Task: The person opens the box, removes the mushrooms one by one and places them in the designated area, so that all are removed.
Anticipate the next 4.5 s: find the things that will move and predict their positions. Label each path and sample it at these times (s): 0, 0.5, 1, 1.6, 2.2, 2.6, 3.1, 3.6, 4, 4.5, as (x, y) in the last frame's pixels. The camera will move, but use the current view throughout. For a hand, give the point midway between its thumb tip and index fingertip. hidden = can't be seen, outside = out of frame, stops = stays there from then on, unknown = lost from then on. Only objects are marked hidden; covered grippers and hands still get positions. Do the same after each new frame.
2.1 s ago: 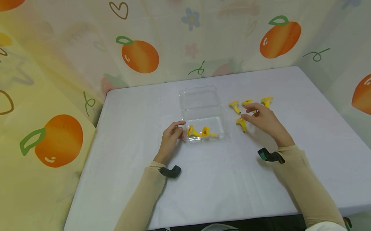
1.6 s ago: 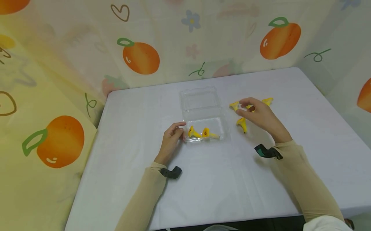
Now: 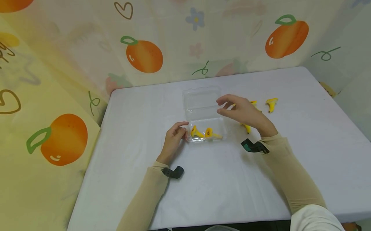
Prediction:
right hand: (214, 108) (209, 115) (206, 123) (204, 125) (203, 128) (202, 131) (202, 132) stops

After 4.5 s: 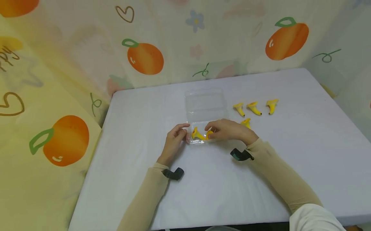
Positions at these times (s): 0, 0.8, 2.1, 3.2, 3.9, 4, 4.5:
yellow chanterelle mushroom: (210, 135) (210, 135) (208, 132) (208, 126) (211, 121) (212, 120) (216, 117)
right hand: (204, 136) (204, 134) (203, 135) (203, 126) (206, 121) (207, 121) (210, 118)

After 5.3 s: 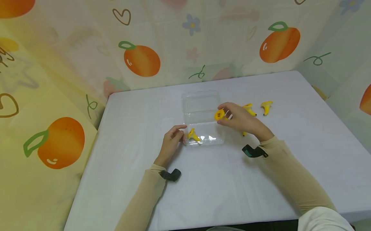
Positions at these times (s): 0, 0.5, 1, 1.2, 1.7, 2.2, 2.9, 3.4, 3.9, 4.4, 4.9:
yellow chanterelle mushroom: (220, 115) (227, 112) (232, 110) (236, 109) (244, 106) (253, 105) (259, 108) (259, 112) (259, 114) (258, 116) (257, 119)
right hand: (215, 116) (221, 113) (227, 111) (230, 110) (238, 107) (246, 105) (252, 108) (252, 112) (251, 114) (250, 117) (249, 119)

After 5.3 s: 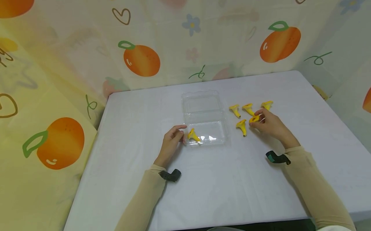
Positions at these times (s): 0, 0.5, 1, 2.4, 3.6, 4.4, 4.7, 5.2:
right hand: (248, 120) (248, 120) (248, 120) (251, 120) (252, 120) (252, 115) (251, 111) (246, 104)

